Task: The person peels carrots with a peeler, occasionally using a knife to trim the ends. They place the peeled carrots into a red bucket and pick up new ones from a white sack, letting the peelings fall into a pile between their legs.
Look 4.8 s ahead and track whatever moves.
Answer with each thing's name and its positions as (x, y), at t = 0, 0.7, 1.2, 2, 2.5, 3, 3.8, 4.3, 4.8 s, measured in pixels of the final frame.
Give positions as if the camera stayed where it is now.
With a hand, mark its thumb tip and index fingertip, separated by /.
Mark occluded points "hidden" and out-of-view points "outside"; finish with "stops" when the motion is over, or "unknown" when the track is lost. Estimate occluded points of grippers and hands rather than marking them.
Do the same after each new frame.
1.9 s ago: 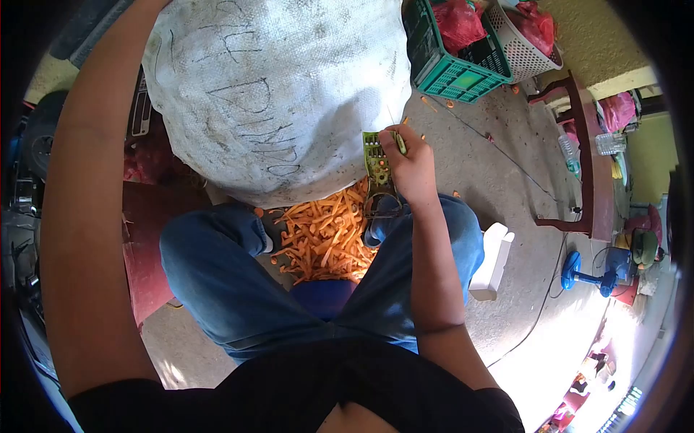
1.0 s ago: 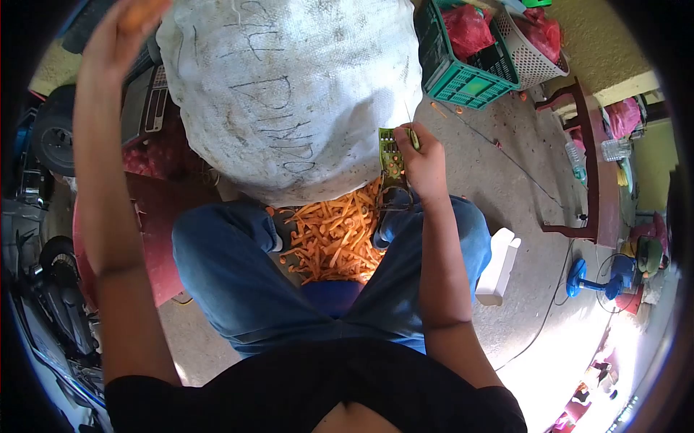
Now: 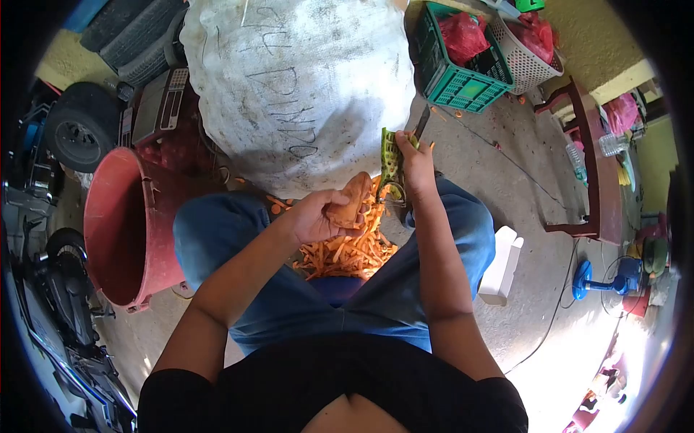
green peeler with grater holes: (390, 163) (349, 181) (375, 158) (396, 147) (397, 146) (404, 143) (344, 175) (345, 174) (387, 149)
small green-handled knife: (418, 132) (376, 150) (410, 139) (426, 137) (430, 133) (436, 131) (370, 148) (374, 146) (418, 133)
carrot: (350, 200) (346, 209) (346, 204) (355, 218) (348, 211) (350, 211) (342, 208) (343, 206) (352, 219)
left hand: (344, 189)/(366, 196) (343, 188)/(359, 193) (343, 182)/(360, 194) (345, 192)/(363, 204) (343, 184)/(361, 198) (346, 187)/(359, 206) (331, 175)/(351, 184) (336, 176)/(358, 188) (343, 198)/(355, 218)
right hand: (399, 133)/(391, 139) (361, 149)/(361, 155) (392, 133)/(388, 141) (414, 129)/(410, 138) (413, 125)/(409, 131) (424, 122)/(419, 129) (359, 145)/(360, 150) (359, 145)/(360, 151) (404, 126)/(401, 135)

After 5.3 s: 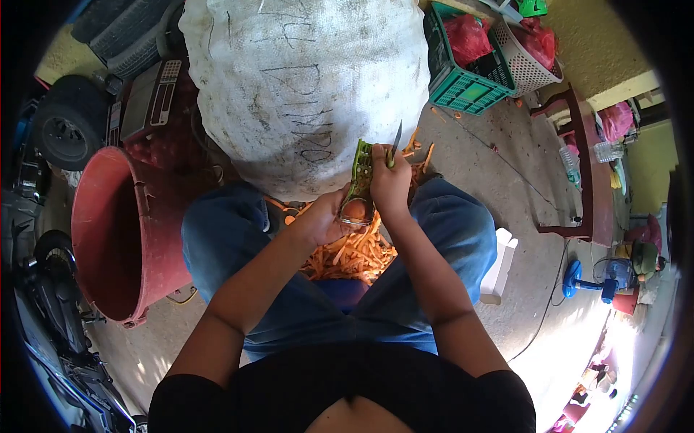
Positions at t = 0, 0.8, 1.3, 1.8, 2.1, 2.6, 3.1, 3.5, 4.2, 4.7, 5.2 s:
green peeler with grater holes: (361, 176) (413, 155) (418, 151) (420, 151) (368, 172) (366, 178) (382, 165) (416, 149) (393, 164) (402, 158) (414, 150)
small green-handled knife: (394, 149) (450, 143) (454, 140) (452, 144) (402, 149) (398, 150) (420, 144) (451, 139) (432, 147) (441, 142) (451, 140)
carrot: (356, 209) (364, 212) (366, 212) (367, 211) (357, 211) (360, 211) (356, 205) (368, 232) (352, 202) (357, 209) (362, 211)
left hand: (347, 182)/(366, 193) (358, 191)/(376, 199) (360, 188)/(378, 206) (360, 186)/(378, 199) (348, 178)/(369, 192) (351, 181)/(369, 190) (349, 184)/(368, 195) (363, 202)/(378, 219) (346, 185)/(364, 195) (352, 187)/(370, 199) (351, 190)/(369, 204)
right hand: (376, 146)/(375, 153) (438, 135)/(429, 141) (442, 131)/(433, 139) (442, 133)/(432, 140) (388, 145)/(384, 152) (381, 148)/(379, 153) (402, 137)/(393, 145) (442, 127)/(435, 134) (415, 138)/(406, 145) (424, 135)/(415, 140) (437, 130)/(428, 136)

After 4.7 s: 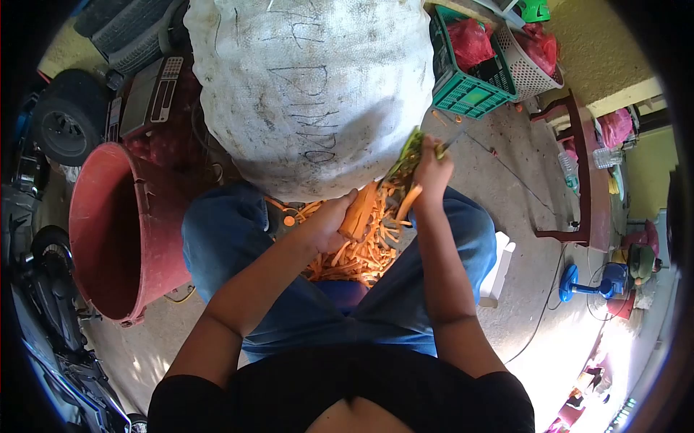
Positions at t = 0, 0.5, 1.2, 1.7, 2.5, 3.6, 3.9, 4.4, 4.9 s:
green peeler with grater holes: (406, 161) (418, 154) (375, 172) (374, 169) (363, 179) (384, 163) (362, 177) (377, 166) (400, 173)
small green-handled knife: (445, 146) (455, 144) (411, 148) (408, 152) (398, 154) (420, 146) (397, 152) (408, 146) (420, 147)
carrot: (360, 211) (365, 213) (369, 208) (361, 213) (356, 210) (350, 197) (355, 206) (363, 213) (351, 191)
left hand: (356, 189)/(373, 201) (354, 192)/(372, 206) (354, 192)/(373, 196) (352, 188)/(371, 203) (345, 183)/(367, 185) (345, 179)/(366, 189) (348, 179)/(370, 183) (354, 190)/(373, 201) (361, 195)/(358, 195)
right hand: (428, 139)/(419, 143) (441, 134)/(432, 140) (391, 143)/(383, 154) (394, 141)/(392, 148) (381, 150)/(376, 157) (405, 139)/(396, 146) (380, 147)/(374, 153) (395, 141)/(394, 148) (418, 139)/(415, 143)

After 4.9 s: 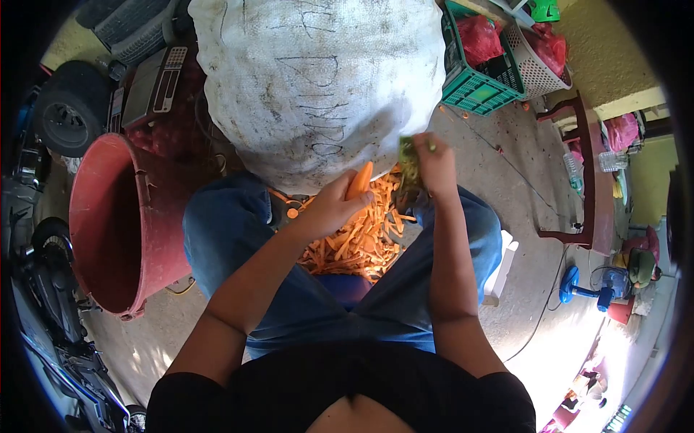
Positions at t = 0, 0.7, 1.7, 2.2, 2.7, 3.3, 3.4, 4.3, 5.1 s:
green peeler with grater holes: (409, 169) (378, 222) (362, 213) (363, 212) (377, 200) (417, 191) (419, 187) (408, 172) (412, 170)
small green-handled knife: (430, 143) hidden (358, 180) (365, 179) (377, 168) (427, 160) (429, 154) (410, 141) (419, 143)
carrot: (359, 185) (364, 199) (340, 163) (347, 175) (346, 205) hidden hidden hidden hidden
left hand: (370, 191)/(366, 190) (379, 207)/(376, 193) (344, 174)/(340, 158) (348, 184)/(344, 166) (342, 221)/(348, 193) (148, 128)/(139, 97) (175, 40)/(173, 13) outside outside
right hand: (428, 134)/(425, 138) (359, 186)/(358, 182) (364, 191)/(370, 184) (365, 185)/(368, 182) (374, 173)/(381, 174) (418, 161)/(417, 163) (420, 157)/(418, 161) (407, 145)/(412, 150) (414, 143)/(417, 148)

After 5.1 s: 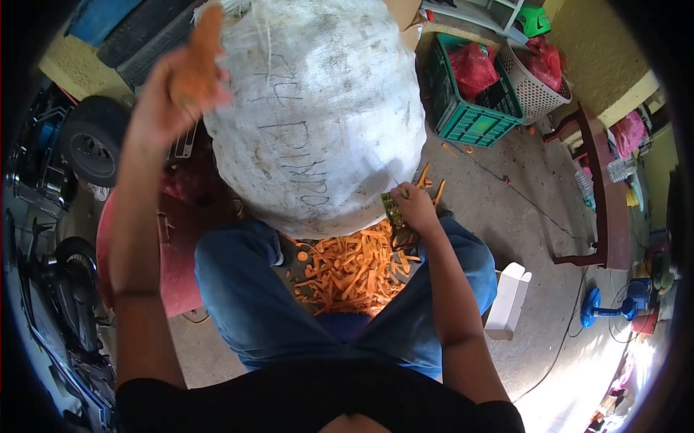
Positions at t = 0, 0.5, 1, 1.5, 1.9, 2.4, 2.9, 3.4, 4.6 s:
green peeler with grater holes: (395, 215) (397, 217) (353, 235) (397, 207) (404, 200) (360, 220) (343, 231) (362, 220) (362, 218)
small green-handled knife: (400, 188) (431, 197) (386, 209) (433, 193) (436, 185) (390, 202) (371, 204) (397, 196) (396, 201)
large carrot: (200, 62) (350, 250) (350, 255) (346, 243) (358, 271) (346, 259) (343, 255) (344, 247) (348, 252)
left hand: (185, 50)/(221, 49) (346, 230)/(365, 242) (345, 229)/(364, 233) (345, 225)/(360, 233) (357, 253)/(367, 270) (341, 231)/(359, 242) (336, 222)/(355, 231) (342, 226)/(359, 236) (344, 229)/(360, 238)
right hand: (394, 189)/(400, 194) (415, 194)/(405, 197) (368, 206)/(367, 210) (417, 184)/(408, 191) (425, 177)/(424, 186) (376, 194)/(377, 199) (355, 201)/(356, 203) (376, 194)/(373, 199) (377, 194)/(378, 197)

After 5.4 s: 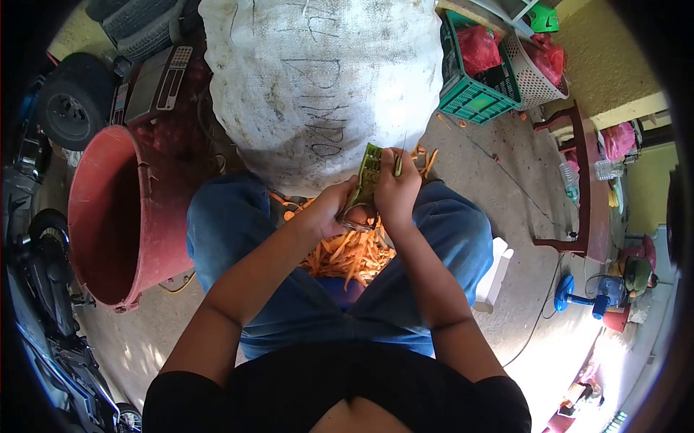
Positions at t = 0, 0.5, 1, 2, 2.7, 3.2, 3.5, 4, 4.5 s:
green peeler with grater holes: (368, 180) (369, 179) (420, 154) (422, 155) (370, 182) (368, 183) (447, 150) (414, 153) (371, 181)
small green-handled knife: (400, 156) (409, 159) (460, 147) (457, 147) (405, 157) (407, 162) (481, 148) (448, 147) (408, 161)
large carrot: (358, 210) (356, 206) (362, 196) (368, 212) (356, 212) (352, 205) (370, 215) (366, 214) (356, 212)
left hand: (355, 175)/(374, 185) (357, 171)/(376, 179) (360, 177)/(377, 191) (366, 192)/(380, 208) (357, 176)/(377, 191) (349, 168)/(372, 180) (368, 194)/(380, 215) (365, 193)/(380, 210) (353, 174)/(375, 186)
right hand: (388, 151)/(385, 157) (395, 150)/(391, 154) (443, 135)/(434, 143) (445, 134)/(437, 142) (390, 153)/(389, 157) (391, 153)/(389, 156) (473, 134)/(464, 141) (435, 135)/(431, 139) (393, 151)/(390, 154)

